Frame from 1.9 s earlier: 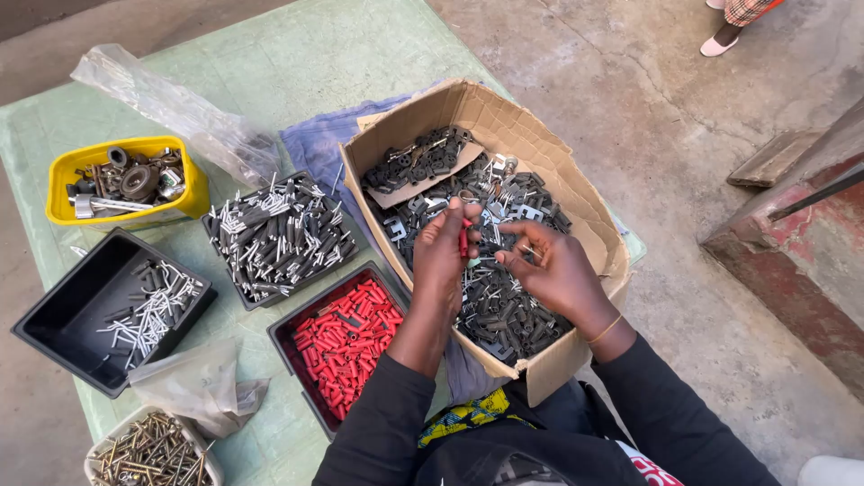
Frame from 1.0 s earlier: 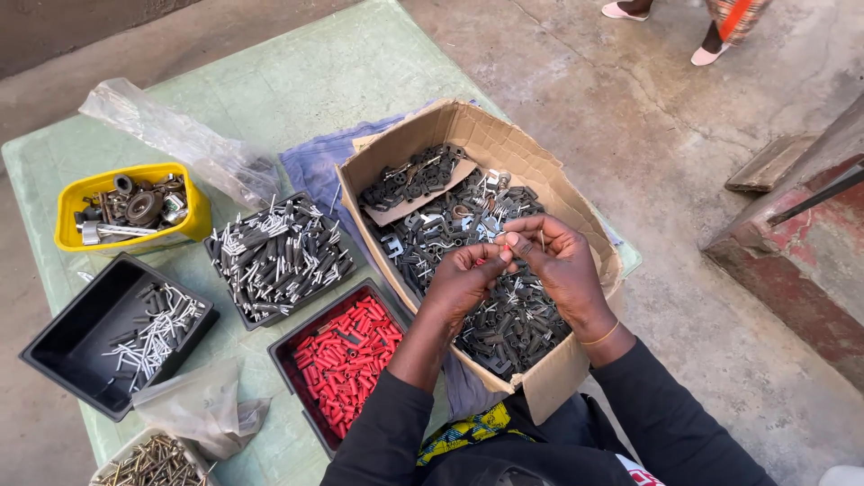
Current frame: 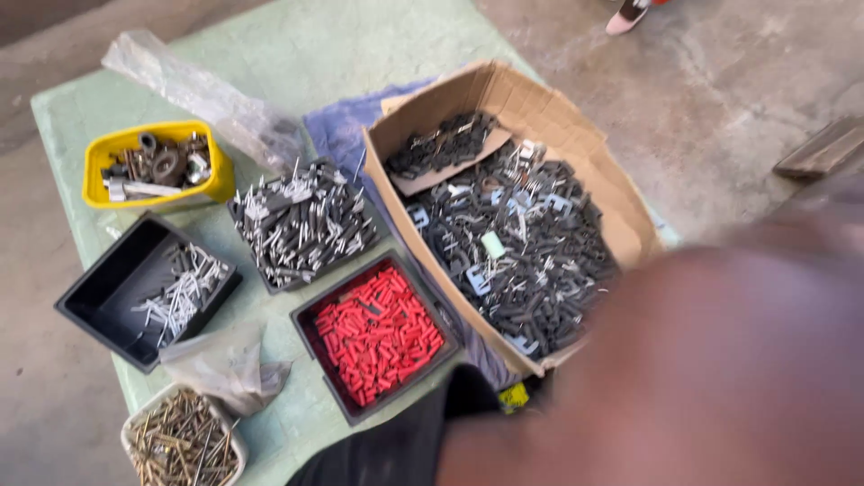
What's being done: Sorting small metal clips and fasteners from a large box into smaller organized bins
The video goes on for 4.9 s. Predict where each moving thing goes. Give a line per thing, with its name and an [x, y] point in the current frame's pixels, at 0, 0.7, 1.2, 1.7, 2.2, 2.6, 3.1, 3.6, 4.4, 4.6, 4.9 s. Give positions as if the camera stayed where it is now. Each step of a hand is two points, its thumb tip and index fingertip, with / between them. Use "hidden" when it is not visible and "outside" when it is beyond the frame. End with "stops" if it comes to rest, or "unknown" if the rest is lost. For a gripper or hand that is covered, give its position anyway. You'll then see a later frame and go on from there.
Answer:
thin metal nails: [596, 223] [618, 217] [596, 226] [578, 233] hidden hidden hidden [571, 262] [582, 249] [585, 246] [588, 241]
left hand: [822, 360]/outside [569, 250]/[572, 275] [393, 250]/[416, 263] [364, 290]/[329, 247] [543, 270]/[534, 232] [505, 251]/[502, 241] [500, 247]/[502, 233] [506, 271]/[509, 234] [494, 237]/[512, 217] [495, 229]/[513, 215] [500, 230]/[515, 215]
right hand: [812, 224]/[850, 237] [602, 215]/[599, 222] [585, 230]/[567, 224] [575, 235]/[562, 234] [584, 243]/[581, 242] [586, 267]/[591, 271] [559, 263]/[557, 265] [560, 280]/[562, 279] [565, 290]/[569, 290] [558, 269]/[562, 267] [582, 249]/[585, 251]

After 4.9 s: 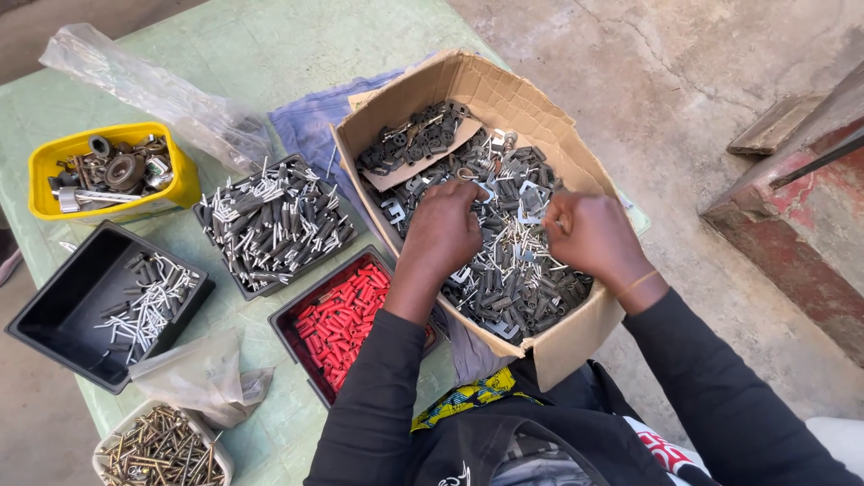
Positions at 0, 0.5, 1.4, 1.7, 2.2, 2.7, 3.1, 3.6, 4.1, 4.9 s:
thin metal nails: [558, 223] [521, 203] hidden hidden hidden hidden [531, 247] [531, 250] [530, 254] [524, 253]
left hand: [472, 218]/[486, 202] [474, 220]/[487, 206] [481, 228]/[493, 214] [498, 253]/[500, 240] [498, 245]/[500, 238] [511, 230]/[507, 226] [504, 206]/[506, 199] [483, 187]/[494, 193] [513, 246]/[505, 250] [493, 281]/[496, 283]
right hand: [552, 231]/[555, 233] [524, 210]/[525, 211] [527, 246]/[520, 244] [534, 227]/[536, 228] [531, 238]/[531, 240] [521, 247]/[518, 251] [524, 253]/[520, 254] [532, 246]/[531, 244] [513, 268]/[511, 268] [509, 268]/[511, 272]

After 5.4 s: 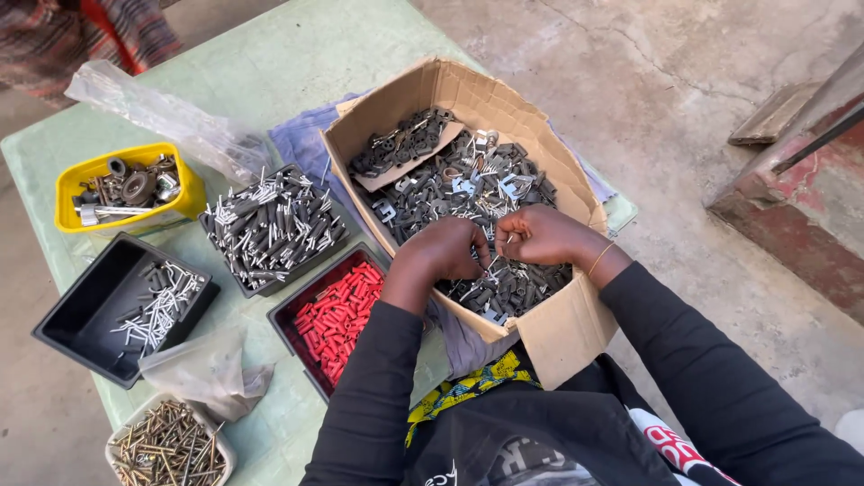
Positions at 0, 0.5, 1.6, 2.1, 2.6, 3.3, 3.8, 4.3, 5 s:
thin metal nails: [510, 240] [520, 218] hidden hidden hidden [511, 228] [520, 219] [529, 211] [534, 190]
left hand: [481, 273]/[483, 269] [481, 259]/[481, 261] [469, 209]/[461, 219] [453, 191]/[449, 203] [396, 151]/[413, 164] [433, 260]/[430, 251] [508, 249]/[511, 245] [484, 233]/[488, 231] [487, 197]/[486, 188]
right hand: [498, 249]/[503, 252] [515, 224]/[508, 226] [551, 224]/[560, 224] [535, 244]/[545, 243] [522, 210]/[522, 212] [512, 230]/[507, 235] [536, 201]/[529, 203] [522, 217]/[521, 224] [528, 192]/[516, 191]

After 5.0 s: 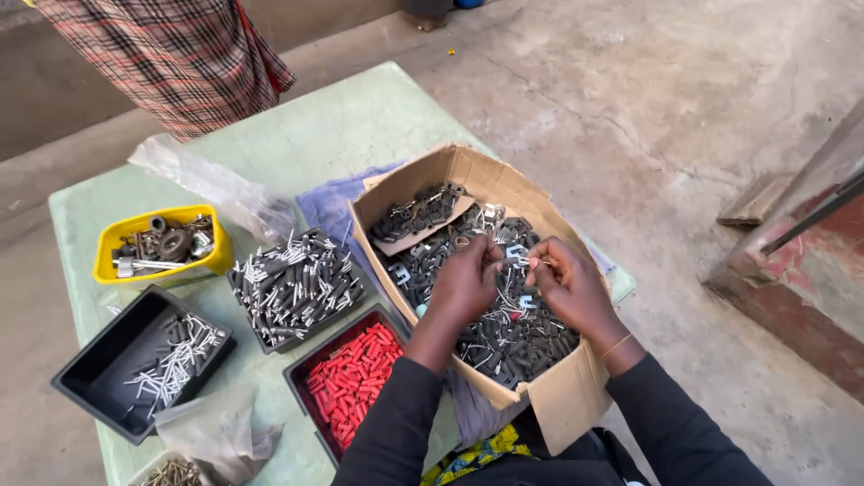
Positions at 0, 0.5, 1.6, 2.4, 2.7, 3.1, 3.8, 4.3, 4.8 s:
thin metal nails: [543, 262] hidden [529, 258] [538, 251] [517, 254] [531, 263] [468, 298] [481, 301] [510, 251]
left hand: [500, 266]/[498, 258] [481, 240]/[491, 241] [486, 249]/[502, 248] [504, 252]/[502, 246] [507, 259]/[505, 255] [462, 237]/[467, 235] [447, 227]/[451, 242] [452, 232]/[454, 243] [492, 256]/[491, 256]
right hand: [537, 263]/[526, 262] [539, 257]/[532, 255] [528, 256]/[518, 254] [540, 244]/[531, 241] [519, 252]/[514, 249] [517, 261]/[514, 258] [473, 310]/[474, 305] [476, 326]/[483, 318] [495, 272]/[497, 263]

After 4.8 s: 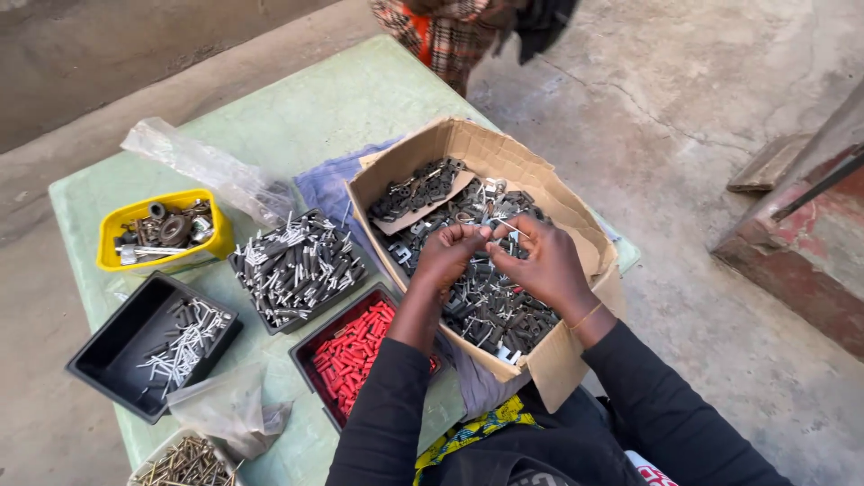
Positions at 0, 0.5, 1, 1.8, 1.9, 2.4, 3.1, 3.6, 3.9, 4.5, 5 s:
thin metal nails: [509, 227] [503, 238] hidden hidden hidden [515, 237] [520, 282] [517, 273] [517, 243] [509, 295] [515, 288]
left hand: [491, 233]/[490, 233] [469, 226]/[473, 221] [475, 229]/[475, 223] [465, 220]/[464, 213] [460, 218]/[463, 212] [442, 211]/[446, 208] [478, 222]/[477, 230] [484, 231]/[483, 238] [499, 258]/[502, 259] [478, 228]/[480, 240] [481, 231]/[479, 245]
right hand: [494, 249]/[495, 240] [498, 241]/[488, 240] [495, 242]/[489, 241] [492, 244]/[490, 238] [492, 242]/[490, 235] [507, 258]/[511, 236] [525, 301]/[520, 291] [518, 293]/[520, 287] [511, 256]/[504, 255] [515, 327]/[503, 311] [517, 314]/[516, 305]

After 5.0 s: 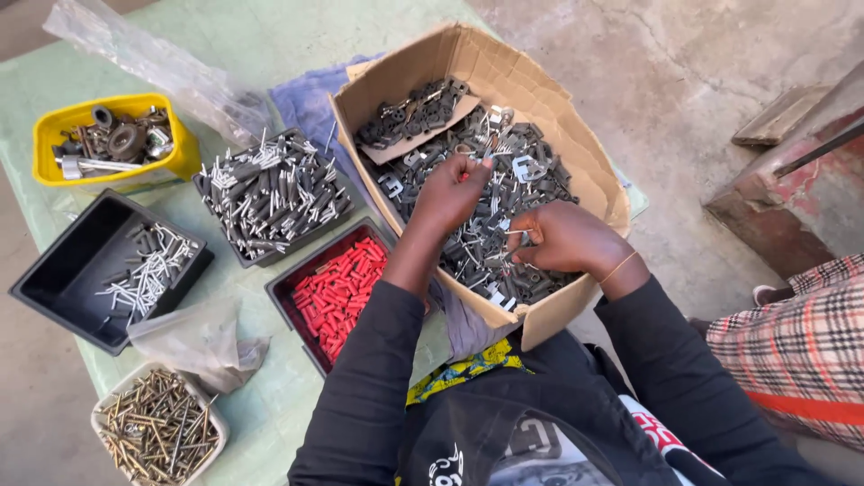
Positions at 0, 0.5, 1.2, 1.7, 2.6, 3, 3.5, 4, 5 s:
small bunch of red wall plugs: [464, 175] [466, 175] [469, 174] hidden hidden [421, 167] stops
thin metal nails: [518, 232] [516, 241] [512, 252] [533, 196] [531, 207] [524, 194] [514, 177] hidden hidden
left hand: [486, 165]/[482, 182] [491, 168]/[490, 180] [492, 170]/[489, 181] [503, 177]/[504, 196] [432, 123]/[454, 148] [397, 126]/[427, 149] [396, 126]/[424, 144] stops
right hand: [518, 261]/[517, 251] [524, 248]/[514, 235] [519, 283]/[514, 266] [511, 213]/[506, 205] [548, 223]/[544, 217] [500, 227]/[506, 220] [513, 185]/[501, 176] [448, 207]/[439, 207] [466, 198]/[477, 199]

